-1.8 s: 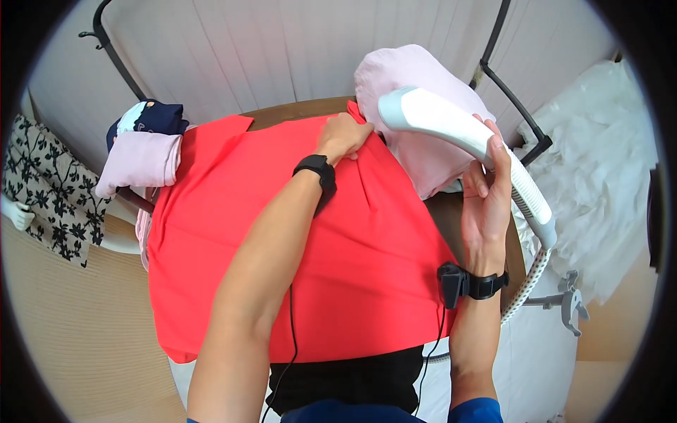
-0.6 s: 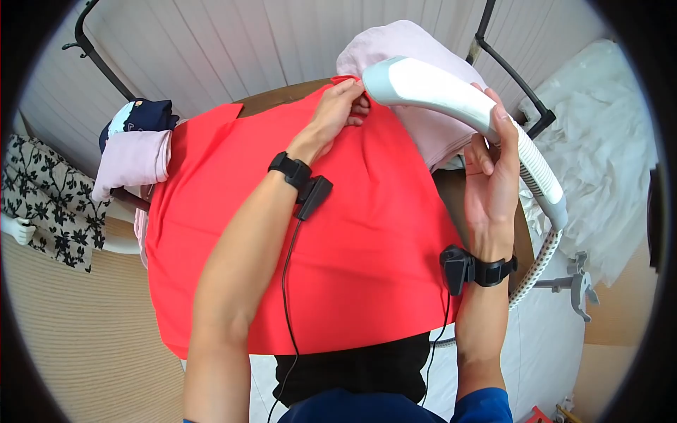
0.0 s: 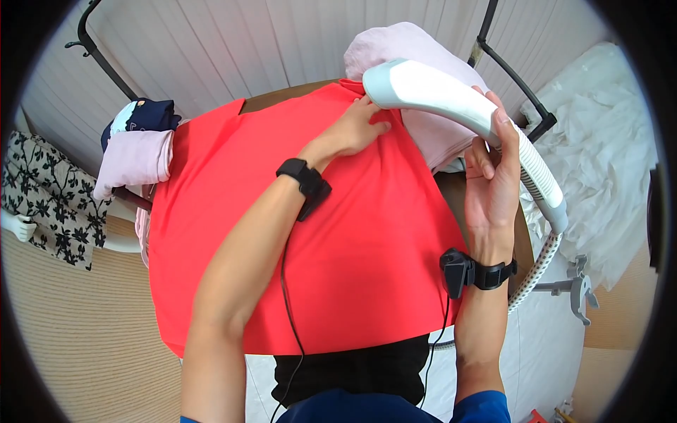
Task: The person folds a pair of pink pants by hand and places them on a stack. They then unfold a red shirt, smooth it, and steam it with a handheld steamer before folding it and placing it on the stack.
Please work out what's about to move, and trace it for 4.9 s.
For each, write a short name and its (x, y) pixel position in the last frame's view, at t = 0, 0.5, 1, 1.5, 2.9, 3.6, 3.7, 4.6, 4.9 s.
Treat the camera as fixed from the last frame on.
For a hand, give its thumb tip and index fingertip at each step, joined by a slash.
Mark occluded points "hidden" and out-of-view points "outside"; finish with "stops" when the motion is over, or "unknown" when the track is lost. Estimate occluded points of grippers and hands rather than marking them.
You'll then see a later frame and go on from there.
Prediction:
red shirt: (312, 227) (312, 238) (310, 240) (305, 222) (286, 223) stops
white handheld steamer: (455, 100) (454, 102) (453, 103) (451, 107) (271, 219) (252, 233) (277, 231) (420, 210) (265, 244)
left hand: (387, 122)/(386, 106) (407, 204)/(391, 158) (412, 201)/(390, 146) (249, 193)/(228, 156) (185, 213)/(184, 202) (193, 223)/(181, 204) (193, 224)/(181, 204) stops
right hand: (503, 111)/(481, 93) (500, 111)/(479, 93) (496, 111)/(475, 93) (492, 112)/(470, 93) (266, 221)/(265, 197) (213, 269)/(207, 248) (245, 263)/(236, 239) (425, 219)/(417, 188) (240, 276)/(230, 248)

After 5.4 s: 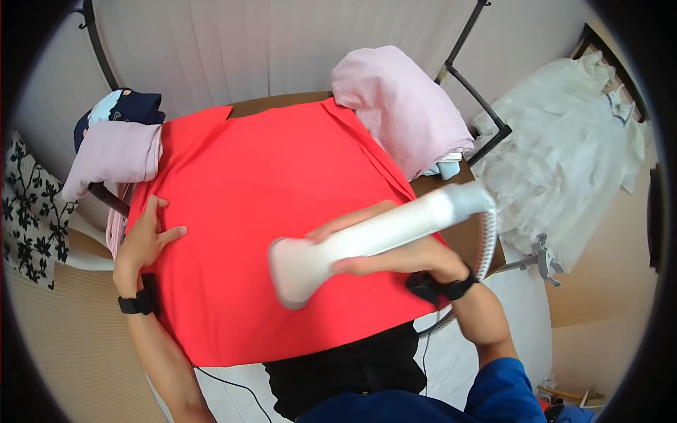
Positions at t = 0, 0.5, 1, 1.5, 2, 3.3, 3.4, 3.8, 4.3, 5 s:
white handheld steamer: (365, 239) (475, 213) (364, 235) (361, 266) (479, 221) (372, 246) (403, 232) (474, 219) (466, 183) (451, 124)
right hand: (343, 273)/(320, 244) (479, 222)/(469, 201) (364, 258)/(345, 227) (338, 298)/(314, 266) (478, 230)/(468, 207) (346, 275)/(327, 246) (389, 254)/(376, 225) (474, 225)/(466, 206) (488, 189)/(476, 167) (477, 130)/(465, 117)

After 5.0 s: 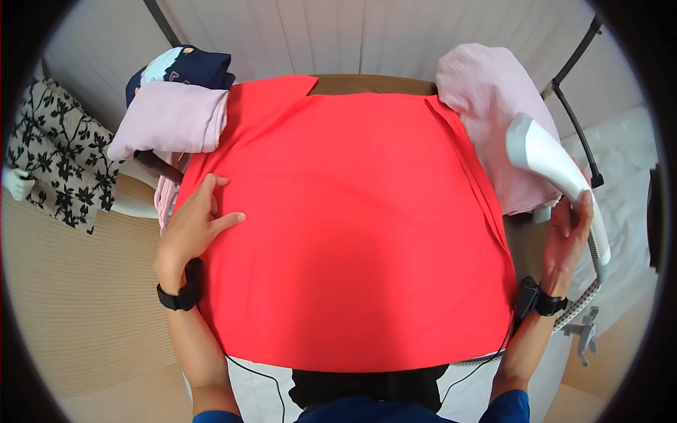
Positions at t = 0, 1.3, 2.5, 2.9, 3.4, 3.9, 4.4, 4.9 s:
white handheld steamer: (561, 169) (567, 170) (566, 174) (565, 174) (571, 180) (571, 182) (573, 178) (575, 178)
left hand: (240, 217)/(222, 185) (237, 224)/(224, 183) (255, 363)/(240, 261) (246, 370)/(234, 268) (374, 356)/(416, 269) (389, 367)/(452, 294) (441, 296)/(468, 237) (442, 144)/(425, 125)

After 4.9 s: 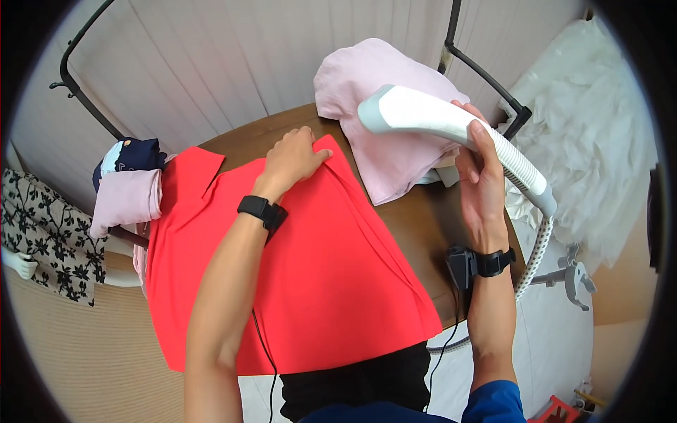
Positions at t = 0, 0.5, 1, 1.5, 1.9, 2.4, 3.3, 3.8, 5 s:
red shirt: (280, 256) (288, 257) (293, 256) (285, 237) (264, 252) (290, 259) stops
white handheld steamer: (450, 121) (449, 120) (456, 121) (455, 121) (448, 117) (429, 147) (196, 262) (362, 252) (222, 246)
left hand: (326, 154)/(310, 143) (343, 122)/(332, 135) (372, 175)/(365, 166) (403, 235)/(397, 215) (380, 248)/(380, 213) (199, 223)/(198, 228) (191, 222)/(188, 240) (197, 234)/(184, 239) (194, 235)/(185, 239)
right hand: (477, 123)/(461, 104) (479, 123)/(462, 105) (483, 124)/(464, 105) (483, 123)/(463, 106) (481, 124)/(464, 105) (453, 142)/(438, 123) (187, 281)/(183, 262) (366, 265)/(354, 235) (196, 276)/(197, 256)

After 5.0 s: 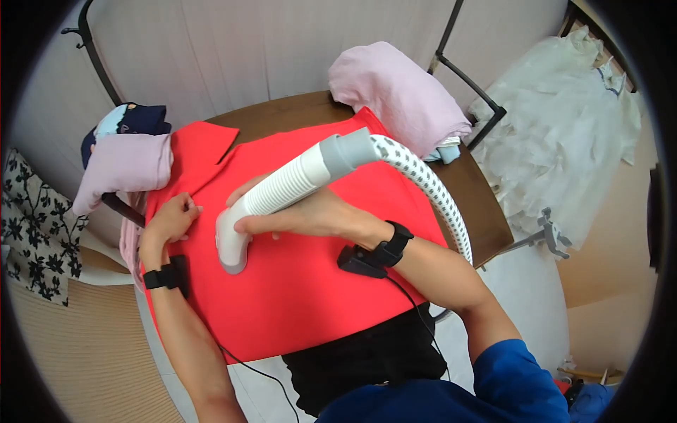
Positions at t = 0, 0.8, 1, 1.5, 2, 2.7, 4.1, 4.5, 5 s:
white handheld steamer: (278, 190) (450, 168) (468, 172) (370, 150) (269, 185) (439, 172) (300, 169) (430, 163) (447, 172)
right hand: (247, 223)/(240, 206) (447, 175)/(436, 160) (469, 180)/(459, 164) (361, 163)/(349, 148) (239, 218)/(229, 201) (428, 185)/(414, 166) (279, 196)/(269, 179) (424, 173)/(412, 157) (443, 181)/(434, 160)

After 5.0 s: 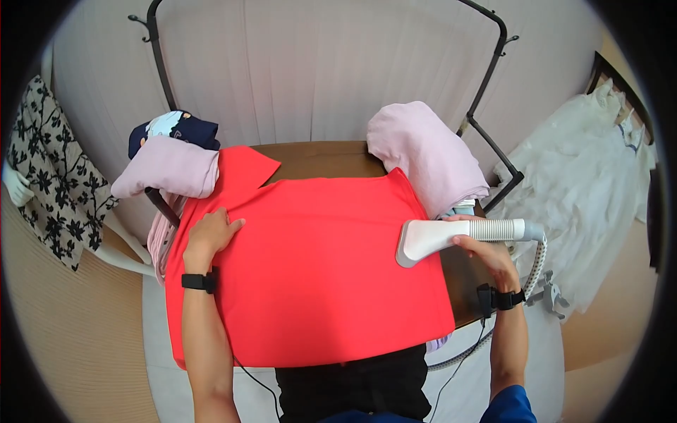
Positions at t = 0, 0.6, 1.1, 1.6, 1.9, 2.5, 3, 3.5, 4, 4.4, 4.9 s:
white handheld steamer: (457, 232) (299, 219) (372, 226) (483, 241) (469, 225) (302, 194) (371, 194) (448, 200) (448, 172) (452, 184) (445, 190)
left hand: (242, 222)/(223, 225) (243, 225)/(225, 228) (241, 225)/(223, 229) (240, 224)/(223, 229) (239, 225)/(222, 229) (223, 215)/(222, 227) (234, 222)/(221, 228) stops
right hand: (452, 239)/(448, 220) (278, 238)/(275, 219) (360, 242)/(353, 222) (481, 246)/(476, 231) (472, 227)/(465, 212) (273, 209)/(272, 193) (363, 201)/(357, 190) (444, 206)/(439, 195) (444, 176)/(442, 162) (461, 187)/(460, 172) (455, 193)/(452, 180)

